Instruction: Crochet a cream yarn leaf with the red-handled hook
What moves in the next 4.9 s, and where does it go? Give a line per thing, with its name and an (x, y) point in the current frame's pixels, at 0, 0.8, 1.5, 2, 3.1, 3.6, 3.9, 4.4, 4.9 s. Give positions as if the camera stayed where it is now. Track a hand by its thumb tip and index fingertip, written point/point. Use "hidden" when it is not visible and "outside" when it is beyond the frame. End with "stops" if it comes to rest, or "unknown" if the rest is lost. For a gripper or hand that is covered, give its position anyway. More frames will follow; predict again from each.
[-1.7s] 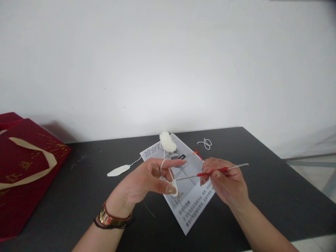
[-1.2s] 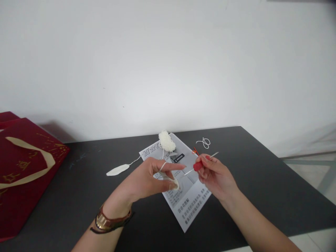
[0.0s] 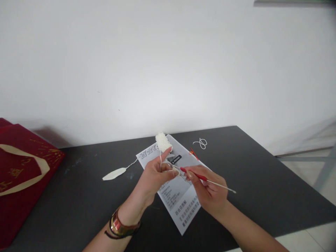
red-handled crochet hook: (196, 176) (193, 168) (201, 170) (208, 177) (193, 182) (187, 186) (193, 186) (209, 175) (194, 162)
cream crocheted leaf in progress: (175, 172) (178, 185) (177, 202) hidden (174, 169) (174, 167) (174, 169) (172, 176) (176, 175)
left hand: (181, 171)/(171, 149) (183, 186)/(180, 157) (180, 205)/(186, 171) unknown
right hand: (190, 176)/(185, 170) (195, 164)/(190, 167) (199, 165)/(197, 172) (203, 179)/(199, 183) (190, 184)/(184, 181) (186, 191)/(178, 184) (190, 188)/(181, 182) (203, 176)/(196, 176) (192, 156)/(189, 161)

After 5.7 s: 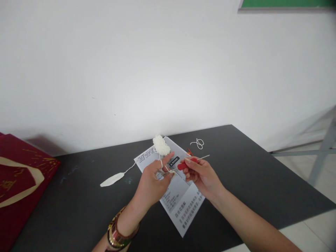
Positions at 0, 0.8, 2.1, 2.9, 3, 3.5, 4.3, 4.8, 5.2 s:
red-handled crochet hook: (188, 163) (195, 173) (191, 163) (185, 181) (191, 179) (201, 169) (202, 170) (186, 166) (184, 166)
cream crocheted leaf in progress: (172, 173) (171, 176) (169, 178) (172, 171) (173, 172) (169, 186) (167, 200) (176, 179) (177, 177)
left hand: (175, 173)/(173, 153) (174, 174)/(172, 152) (171, 178)/(175, 159) (177, 170)/(171, 152) (177, 172)/(173, 154) (171, 187)/(173, 157) (168, 203)/(177, 178) (180, 180)/(177, 157) (181, 177)/(174, 155)
right hand: (185, 159)/(182, 162) (189, 174)/(185, 172) (190, 158)/(188, 161) (184, 185)/(177, 178) (187, 181)/(181, 176) (201, 171)/(195, 170) (203, 168)/(198, 173) (186, 161)/(181, 165) (179, 170)/(178, 166)

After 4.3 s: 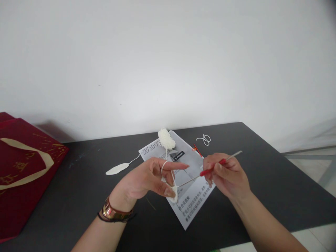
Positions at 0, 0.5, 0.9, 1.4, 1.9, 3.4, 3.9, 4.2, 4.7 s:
red-handled crochet hook: (213, 167) (194, 161) (191, 161) (194, 166) (193, 170) (194, 165) (195, 165) (195, 162) (203, 170)
cream crocheted leaf in progress: (174, 195) (182, 174) (183, 171) (180, 179) (177, 181) (179, 175) (185, 174) (192, 177) (198, 186)
left hand: (175, 198)/(185, 173) (187, 175)/(184, 151) (188, 172)/(181, 149) (191, 174)/(182, 151) (177, 186)/(184, 151) (176, 178)/(179, 147) (188, 176)/(183, 147) (193, 178)/(186, 151) (198, 187)/(194, 158)
right hand: (215, 165)/(209, 169) (194, 156)/(189, 160) (186, 164)/(185, 161) (184, 174)/(185, 167) (182, 176)/(185, 171) (185, 169)/(187, 166) (188, 163)/(190, 165) (192, 160)/(195, 165) (200, 170)/(202, 172)

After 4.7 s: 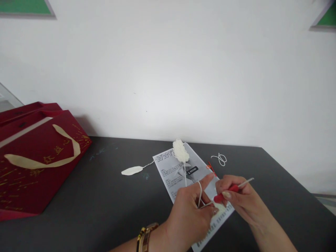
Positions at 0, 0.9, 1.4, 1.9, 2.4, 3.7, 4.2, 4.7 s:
red-handled crochet hook: (226, 193) (220, 181) (218, 182) (218, 200) (223, 187) (240, 195) (240, 216) (226, 211)
cream crocheted leaf in progress: (219, 209) (202, 183) (204, 191) (201, 185) (207, 203) (203, 217) (198, 207) (200, 184)
left hand: (220, 211)/(214, 178) (208, 182)/(198, 158) (208, 192)/(198, 157) (211, 185)/(194, 156) (213, 207)/(204, 167) (206, 219)/(208, 183) (197, 207)/(201, 179) (208, 184)/(195, 163)
right hand: (223, 193)/(224, 195) (221, 178)/(217, 181) (219, 177)/(213, 180) (213, 204)/(215, 195) (225, 183)/(220, 186) (237, 194)/(233, 199) (228, 215)/(226, 218) (219, 213)/(213, 206)

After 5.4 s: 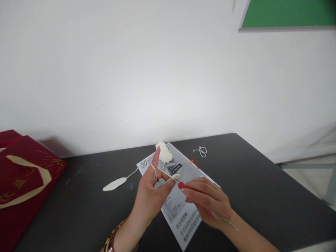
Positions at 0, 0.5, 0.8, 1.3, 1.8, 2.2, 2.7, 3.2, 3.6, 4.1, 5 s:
red-handled crochet hook: (193, 195) (196, 197) (194, 196) (193, 196) (208, 185) (198, 173) (193, 174) (195, 190) (204, 183) (210, 185) (193, 175)
cream crocheted leaf in progress: (176, 178) (177, 180) (176, 181) (174, 177) (174, 186) (176, 191) (178, 182) (174, 182) (174, 193) (172, 206) (175, 182)
left hand: (178, 176)/(157, 149) (177, 179)/(151, 149) (178, 181)/(160, 150) (174, 175)/(152, 149) (177, 187)/(165, 154) (178, 192)/(174, 162) (181, 183)/(170, 156) (178, 184)/(174, 161) (174, 199)/(177, 163) (171, 212)/(184, 178) (179, 184)/(175, 160)
right hand: (191, 199)/(184, 194) (193, 202)/(187, 197) (194, 201)/(186, 197) (193, 201)/(183, 195) (202, 187)/(196, 186) (198, 166)/(195, 173) (191, 171)/(187, 173) (193, 193)/(186, 188) (204, 183)/(198, 182) (211, 186)/(204, 188) (191, 172)/(187, 172)

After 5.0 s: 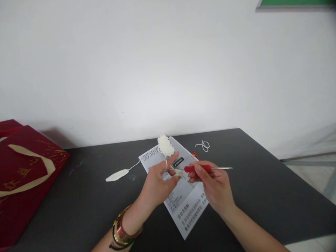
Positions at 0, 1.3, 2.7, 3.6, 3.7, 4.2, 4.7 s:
red-handled crochet hook: (197, 169) (208, 174) (199, 168) (194, 169) (194, 169) (198, 168) (199, 169)
cream crocheted leaf in progress: (178, 174) (173, 192) (176, 188) (177, 190) (176, 190) (179, 191) (177, 196)
left hand: (182, 177)/(178, 154) (172, 200)/(181, 165) (180, 187)/(185, 169) (181, 185)/(187, 170) (181, 186)/(186, 171) (181, 184)/(190, 174) (180, 188)/(190, 172)
right hand: (195, 165)/(191, 165) (209, 173)/(204, 172) (200, 161)/(196, 166) (196, 163)/(192, 166) (196, 163)/(191, 166) (200, 162)/(196, 165) (201, 162)/(198, 165)

